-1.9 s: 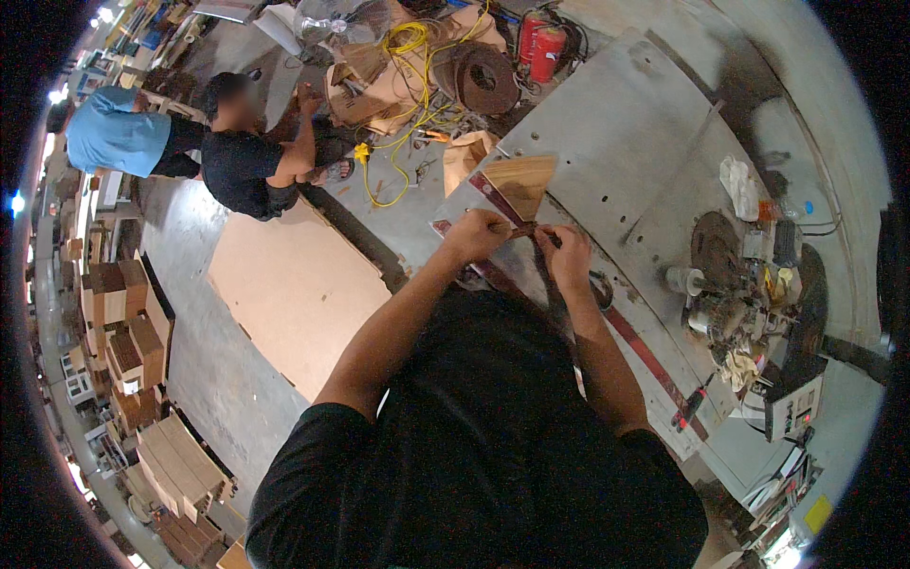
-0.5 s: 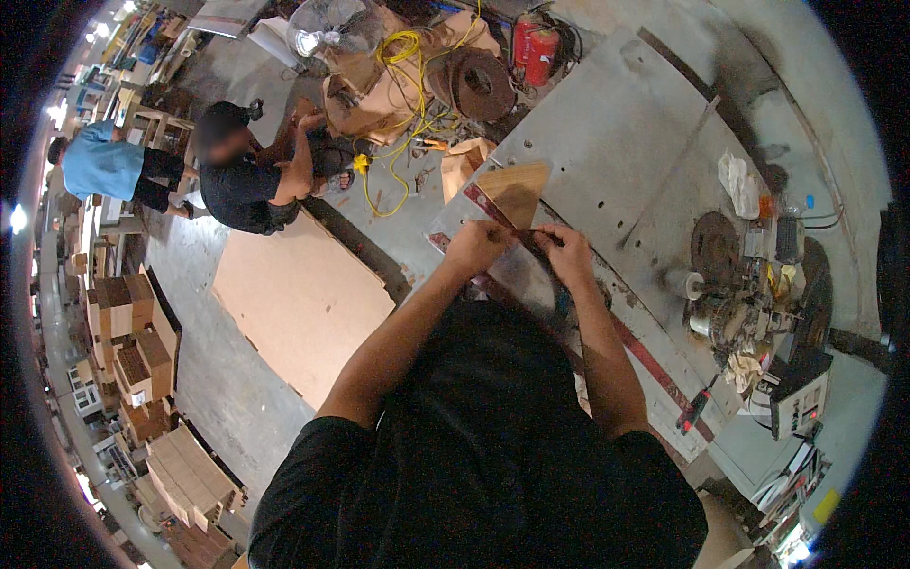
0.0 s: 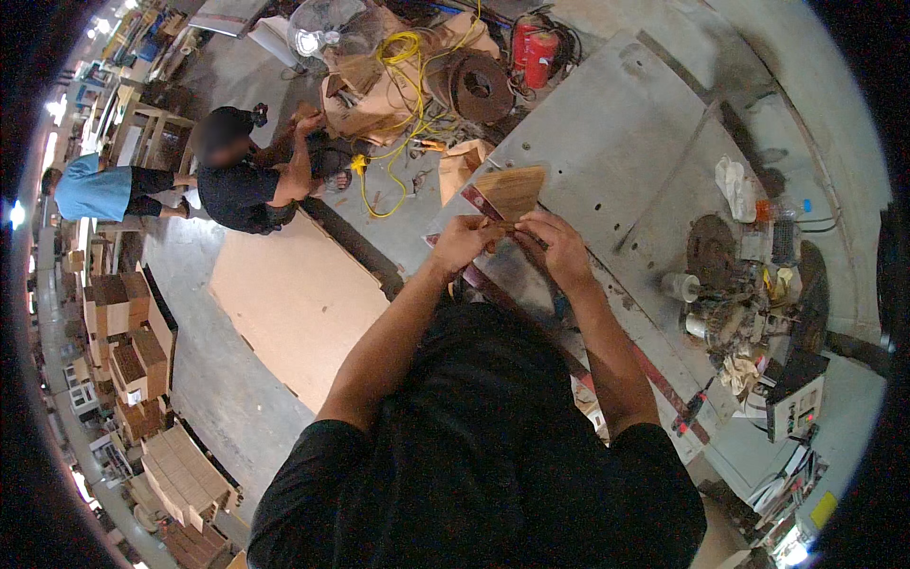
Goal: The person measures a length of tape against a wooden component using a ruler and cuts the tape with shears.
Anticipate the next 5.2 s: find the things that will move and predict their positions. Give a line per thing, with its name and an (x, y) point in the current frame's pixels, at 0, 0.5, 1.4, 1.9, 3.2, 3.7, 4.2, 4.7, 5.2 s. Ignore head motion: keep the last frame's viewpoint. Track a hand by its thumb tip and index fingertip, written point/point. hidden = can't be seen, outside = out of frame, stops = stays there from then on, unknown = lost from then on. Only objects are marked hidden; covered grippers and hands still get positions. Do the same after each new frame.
long wood-grain edge tape strip: (498, 226) (488, 224) (502, 228) (500, 225) (492, 237) (467, 231) (465, 231) (471, 232) (484, 243)
short wood-grain tape piece: (515, 226) (555, 169) (556, 175) (551, 170) (528, 223) (499, 244) (488, 233) (485, 233) (528, 238)
left hand: (502, 231)/(501, 238) (500, 234)/(496, 214) (513, 239)/(503, 241) (513, 238)/(500, 244) (495, 244)/(482, 233) (477, 231)/(462, 239) (469, 235)/(460, 233) (474, 234)/(465, 233) (492, 247)/(491, 221)
right hand: (526, 237)/(523, 224) (560, 176)/(563, 174) (557, 179)/(562, 177) (562, 173)/(562, 173) (537, 234)/(548, 235) (508, 258)/(520, 250) (491, 240)/(498, 235) (505, 235)/(492, 219) (545, 246)/(534, 235)

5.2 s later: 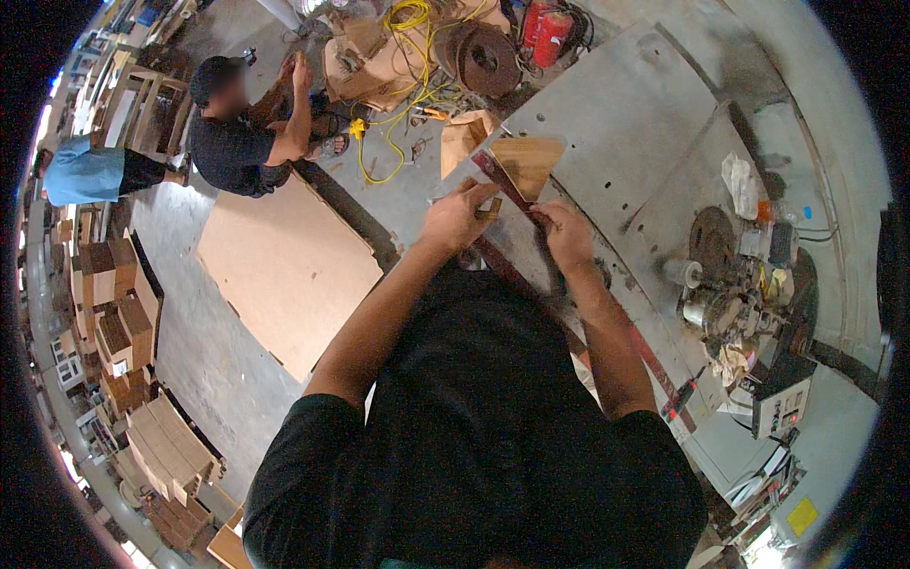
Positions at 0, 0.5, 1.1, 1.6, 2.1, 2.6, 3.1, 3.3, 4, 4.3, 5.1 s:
long wood-grain edge tape strip: (488, 212) (506, 212) (506, 210) (499, 204) (489, 211) (487, 212) (481, 201) (462, 195) (475, 198) (474, 190) (484, 191)
short wood-grain tape piece: (533, 209) (541, 200) (540, 199) (539, 202) (505, 227) (504, 227) (504, 227) (499, 220) (509, 204) (503, 191) (504, 194)
left hand: (496, 216)/(495, 190) (504, 217)/(518, 190) (505, 214)/(520, 191) (499, 210)/(503, 191) (496, 215)/(479, 209) (494, 217)/(479, 204) (488, 201)/(476, 206) (477, 203)/(463, 208) (489, 205)/(486, 205) (491, 202)/(489, 196) (492, 204)/(489, 196)
right hand: (549, 219)/(538, 208) (547, 206)/(547, 199) (545, 201)/(550, 204) (544, 199)/(546, 194) (516, 235)/(526, 232) (541, 249)/(552, 230) (548, 261)/(550, 241) (520, 233)/(511, 220) (515, 212)/(511, 197) (511, 201)/(507, 181) (512, 199)/(510, 180)

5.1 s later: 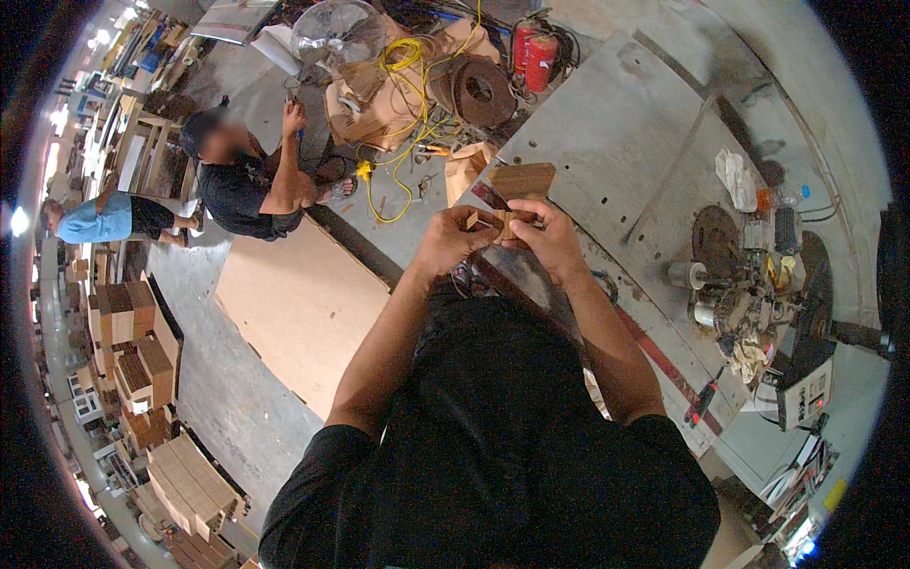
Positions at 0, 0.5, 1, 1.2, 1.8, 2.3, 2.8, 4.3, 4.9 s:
long wood-grain edge tape strip: (486, 220) (485, 220) (484, 224) (484, 223) (485, 223) (479, 224) (460, 222) (446, 229) (452, 238)
short wood-grain tape piece: (506, 222) (504, 221) (502, 227) (501, 226) (500, 229) (491, 240) (514, 253) hidden hidden
blue-handled shears: (601, 284) (601, 284) (601, 284) (601, 284) (601, 284) (601, 284) (601, 284) (542, 267) (498, 275)
left hand: (495, 232)/(493, 224) (495, 235)/(491, 228) (494, 232)/(488, 229) (495, 231)/(490, 229) (498, 226)/(498, 228) (497, 221)/(499, 224) (481, 224)/(481, 226) (470, 231)/(469, 234) (473, 245)/(472, 247)
right hand: (514, 225)/(511, 207) (512, 225)/(509, 211) (510, 229)/(507, 218) (510, 228)/(508, 219) (508, 231)/(507, 221) (508, 231)/(508, 220) (518, 257)/(521, 245) (551, 301)/(556, 271) (510, 303)/(513, 279)

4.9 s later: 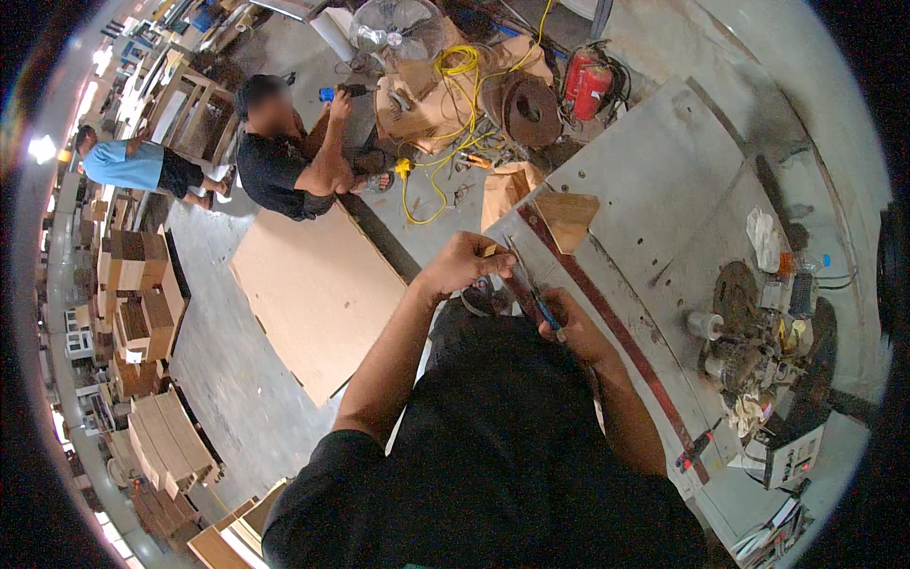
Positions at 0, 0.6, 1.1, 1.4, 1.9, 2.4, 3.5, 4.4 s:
long wood-grain edge tape strip: (492, 252) (498, 254) (499, 253) (500, 251) (490, 243) (485, 244) (439, 285) (443, 265)
blue-handled shears: (537, 296) (536, 300) (535, 305) (534, 304) (524, 300) (520, 300) (515, 286) (490, 288)
left hand: (512, 263)/(509, 264) (513, 266)/(506, 272) (511, 271)/(503, 277) (513, 269)/(501, 277) (504, 262)/(491, 272) (503, 266)/(489, 275) (457, 224)/(461, 223) (460, 221)/(462, 220)
right hand: (536, 325)/(541, 302) (534, 331)/(541, 306) (535, 335)/(538, 312) (534, 330)/(539, 310) (527, 324)/(532, 309) (532, 324)/(533, 308) (544, 284)/(509, 303) (562, 266)/(507, 313)

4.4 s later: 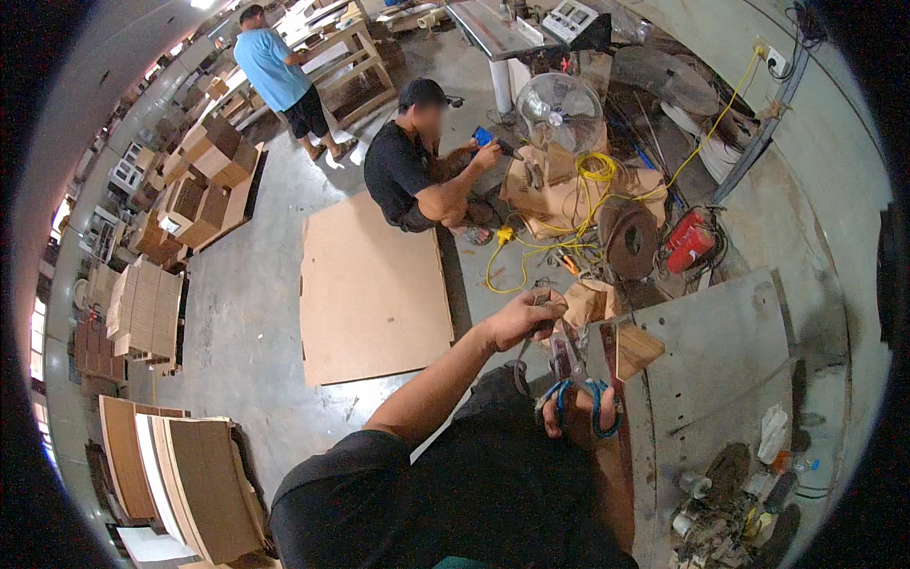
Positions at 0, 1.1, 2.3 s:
long wood-grain edge tape strip: (529, 336) (565, 319) (578, 326)
left hand: (564, 308)/(564, 308) (587, 329)/(579, 330) (597, 340)/(589, 342)
right hand: (620, 385)/(557, 401) (591, 385)/(587, 392) (575, 396)/(589, 391)

